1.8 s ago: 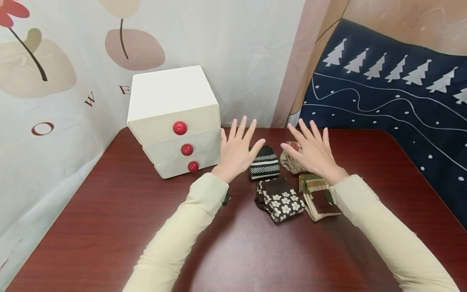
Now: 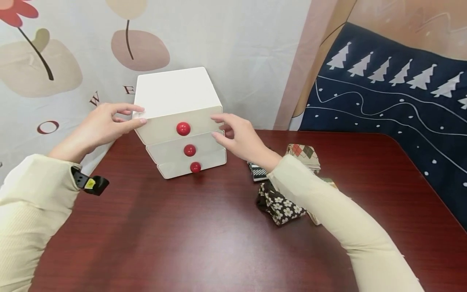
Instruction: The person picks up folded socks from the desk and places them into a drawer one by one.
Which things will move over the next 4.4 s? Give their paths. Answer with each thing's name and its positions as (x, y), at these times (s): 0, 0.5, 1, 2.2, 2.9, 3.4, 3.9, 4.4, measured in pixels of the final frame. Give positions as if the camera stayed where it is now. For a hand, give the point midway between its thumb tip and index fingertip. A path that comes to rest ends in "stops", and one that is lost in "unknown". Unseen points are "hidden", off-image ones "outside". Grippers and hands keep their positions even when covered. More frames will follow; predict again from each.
white drawer with red knob: (181, 126) (181, 126) (180, 126) (189, 166) (192, 172) stops
right hand: (206, 126) (179, 127) (173, 130) (184, 177) (208, 183) (310, 178) (321, 182) (317, 186)

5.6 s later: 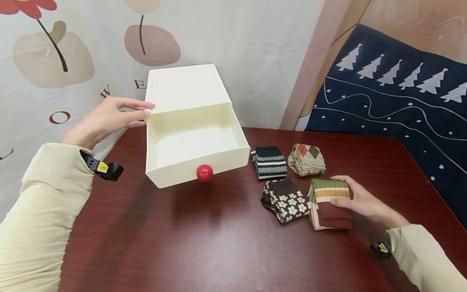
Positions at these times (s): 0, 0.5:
maroon socks with green and yellow stripes: (331, 204) (344, 189)
right hand: (325, 189) (340, 176)

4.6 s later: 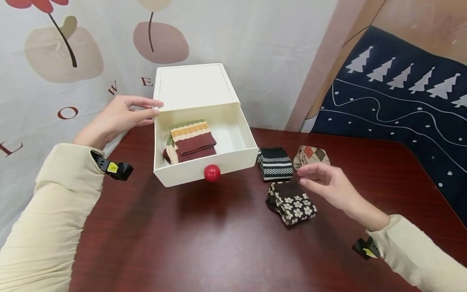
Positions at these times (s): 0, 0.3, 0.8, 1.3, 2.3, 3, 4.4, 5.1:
brown floral socks: (291, 204) (291, 204) (291, 204) (291, 203) (293, 214) (302, 175) (224, 131) (226, 136)
right hand: (294, 177) (295, 184) (288, 187) (289, 190) (290, 197) (295, 150) (217, 111) (217, 123)

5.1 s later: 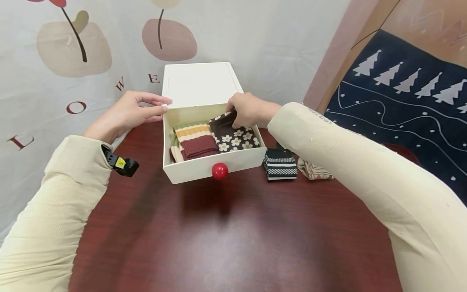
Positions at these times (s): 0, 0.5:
right hand: (226, 122) (226, 110)

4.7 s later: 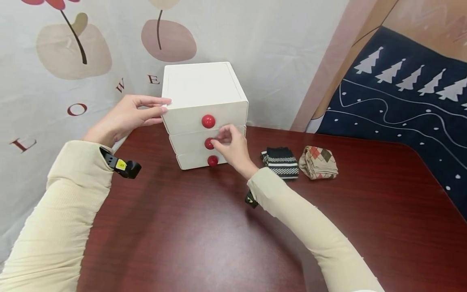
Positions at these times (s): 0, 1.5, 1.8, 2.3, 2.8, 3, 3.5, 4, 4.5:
white drawer with red knob: (207, 142) (213, 173) (215, 181) (215, 190) stops
right hand: (208, 136) (209, 179) (211, 187) (213, 197) (234, 200) (258, 183) (282, 151) (276, 154) (272, 159)

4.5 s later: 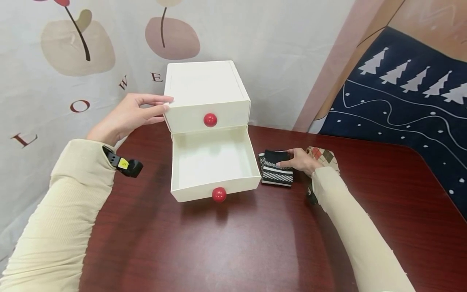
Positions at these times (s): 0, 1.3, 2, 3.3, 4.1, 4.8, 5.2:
black and white striped socks: (277, 169) (293, 152) (233, 144) (208, 158) stops
right hand: (273, 159) (292, 139) (229, 129) (208, 143) (217, 144) (225, 193) (216, 200)

